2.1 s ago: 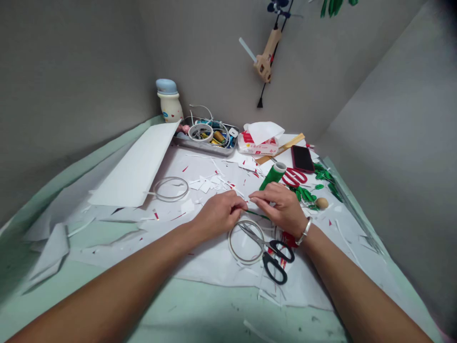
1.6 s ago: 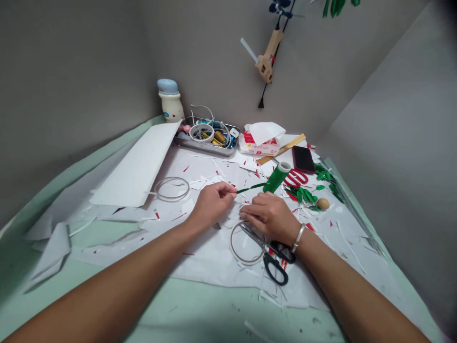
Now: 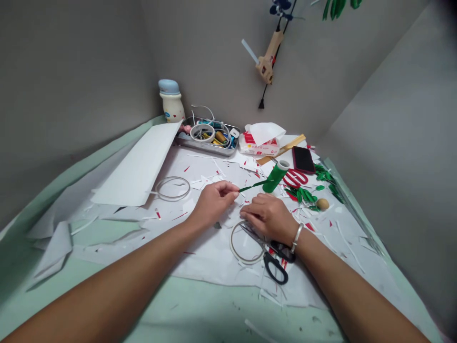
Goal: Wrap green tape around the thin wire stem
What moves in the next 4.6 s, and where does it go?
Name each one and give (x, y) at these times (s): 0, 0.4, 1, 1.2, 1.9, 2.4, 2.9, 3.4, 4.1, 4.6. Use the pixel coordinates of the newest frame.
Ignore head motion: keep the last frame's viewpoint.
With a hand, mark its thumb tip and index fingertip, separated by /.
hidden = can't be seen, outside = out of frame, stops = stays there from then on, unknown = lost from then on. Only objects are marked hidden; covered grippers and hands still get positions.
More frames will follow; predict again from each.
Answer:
thin green-wrapped wire stem: (248, 188) (256, 214) (246, 195) (249, 203) (255, 209) (253, 210) (249, 189) (262, 220) (255, 212) (246, 189)
left hand: (239, 194)/(238, 193) (243, 211)/(249, 213) (234, 198)/(239, 199) (238, 204)/(244, 206) (240, 207)/(248, 209) (240, 208)/(246, 210) (241, 195)/(241, 193) (248, 215)/(254, 217) (242, 211)/(248, 212) (237, 193)/(238, 192)
right hand: (244, 214)/(243, 216) (258, 197)/(253, 198) (247, 212)/(243, 211) (256, 201)/(251, 201) (260, 197)/(255, 198) (256, 202)/(251, 202) (247, 211)/(243, 213) (257, 198)/(253, 200) (256, 199)/(252, 199) (243, 216)/(239, 216)

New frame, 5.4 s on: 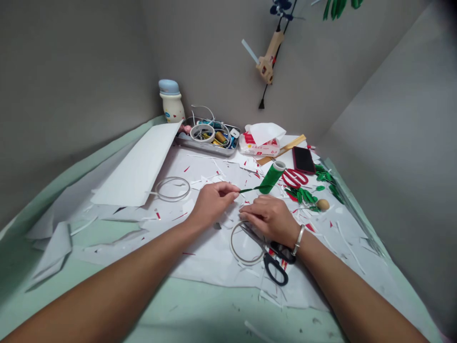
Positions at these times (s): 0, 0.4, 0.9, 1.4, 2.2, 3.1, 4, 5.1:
thin green-wrapped wire stem: (247, 191) (248, 202) (247, 193) (247, 182) (246, 190) (243, 185) (258, 200) (246, 199)
left hand: (239, 195)/(239, 193) (237, 204)/(244, 205) (234, 195)/(240, 194) (237, 191)/(237, 188) (235, 195)/(236, 193) (229, 192)/(232, 191) (246, 203)/(246, 203) (237, 201)/(241, 201)
right hand: (244, 215)/(241, 216) (256, 200)/(252, 199) (248, 215)/(244, 215) (247, 215)/(243, 214) (248, 216)/(242, 214) (257, 200)/(252, 201) (252, 208)/(246, 209) (254, 208)/(248, 206)

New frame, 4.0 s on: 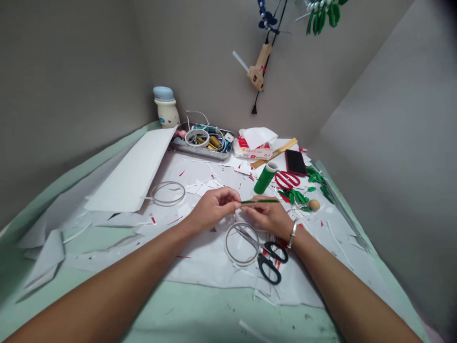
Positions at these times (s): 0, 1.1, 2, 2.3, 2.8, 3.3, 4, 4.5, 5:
thin green-wrapped wire stem: (251, 202) (240, 202) (246, 210) (253, 201) (244, 204) (246, 212) (239, 199) (255, 206) (248, 214)
left hand: (239, 205)/(240, 205) (231, 203)/(235, 204) (235, 211)/(240, 213) (242, 206)/(241, 205) (232, 206)/(237, 207) (236, 214)/(241, 216) (230, 203)/(234, 204) (244, 209)/(242, 208) (237, 216)/(241, 217)
right hand: (245, 210)/(240, 212) (247, 210)/(241, 208) (250, 203)/(245, 203) (246, 207)/(241, 208) (250, 202)/(246, 201) (249, 204)/(245, 205) (245, 209)/(241, 208) (248, 205)/(243, 208) (247, 205)/(243, 206)

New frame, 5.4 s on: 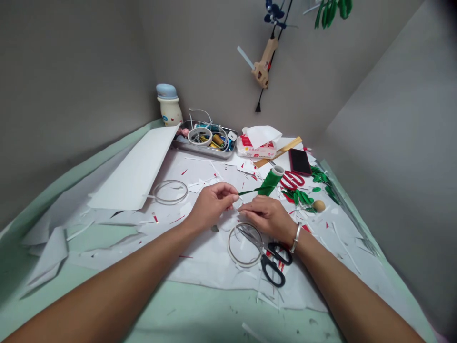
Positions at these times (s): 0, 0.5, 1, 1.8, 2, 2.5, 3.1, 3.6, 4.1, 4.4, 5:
thin green-wrapped wire stem: (247, 191) (245, 203) (257, 219) (249, 198) (246, 194) (244, 196) (258, 220) (246, 194) (246, 202) (244, 193) (262, 214)
left hand: (240, 198)/(238, 197) (234, 205)/(239, 207) (245, 218)/(247, 219) (244, 206)/(242, 202) (240, 202)/(239, 199) (232, 202)/(235, 199) (246, 220)/(250, 220) (234, 202)/(237, 199) (235, 209)/(241, 207) (231, 203)/(235, 199) (247, 214)/(249, 213)
right hand: (244, 213)/(239, 214) (253, 202)/(249, 202) (255, 200)/(251, 203) (246, 209)/(240, 210) (243, 214)/(239, 216) (243, 218)/(238, 216) (255, 200)/(251, 203) (243, 217)/(239, 218) (253, 203)/(249, 203) (247, 212)/(244, 212) (252, 204)/(248, 207)

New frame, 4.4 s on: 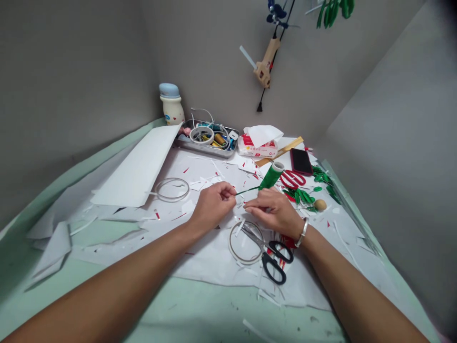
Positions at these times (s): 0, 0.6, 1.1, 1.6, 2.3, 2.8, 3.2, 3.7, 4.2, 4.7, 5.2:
thin green-wrapped wire stem: (246, 191) (263, 211) (245, 194) (263, 211) (252, 211) (248, 191) (249, 208) (249, 192) (244, 199) (255, 212) (246, 191)
left hand: (232, 200)/(236, 197) (249, 211)/(250, 210) (232, 202)/(236, 200) (248, 211)/(250, 211) (240, 212)/(247, 213) (241, 197)/(239, 195) (238, 210)/(243, 210) (242, 197)/(241, 196) (234, 205)/(239, 205) (242, 214)/(248, 216) (236, 197)/(236, 196)
right hand: (248, 209)/(245, 209) (253, 201)/(249, 204) (247, 209)/(244, 207) (255, 200)/(250, 203) (251, 203)/(247, 205) (247, 208)/(243, 210) (250, 206)/(246, 205) (247, 208)/(243, 210) (250, 206)/(247, 205) (255, 200)/(250, 202) (243, 214)/(241, 214)

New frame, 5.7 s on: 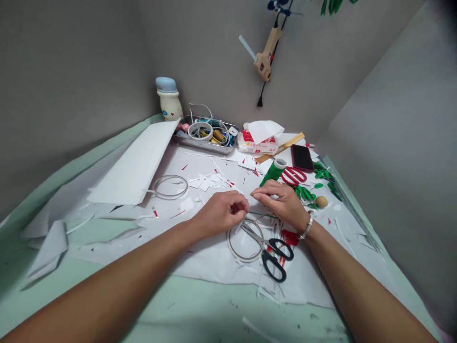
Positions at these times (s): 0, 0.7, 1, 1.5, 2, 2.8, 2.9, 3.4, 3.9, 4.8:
thin green-wrapped wire stem: (256, 213) (245, 194) (246, 185) (247, 181) (244, 174) (242, 177) (242, 177) (243, 184) (242, 185) (238, 192)
left hand: (243, 213)/(250, 215) (233, 200)/(237, 200) (233, 195)/(235, 193) (239, 188)/(237, 186) (234, 185)/(230, 183) (235, 187)/(230, 185) (234, 187)/(229, 184) (233, 190)/(233, 188) (232, 190)/(234, 184) (230, 193)/(234, 195)
right hand: (255, 196)/(251, 198) (247, 209)/(244, 208) (248, 207)/(245, 206) (256, 196)/(250, 186) (290, 168)/(286, 159) (234, 194)/(232, 176) (231, 194)/(232, 178) (239, 198)/(233, 198) (239, 199)/(233, 197) (245, 193)/(242, 191)

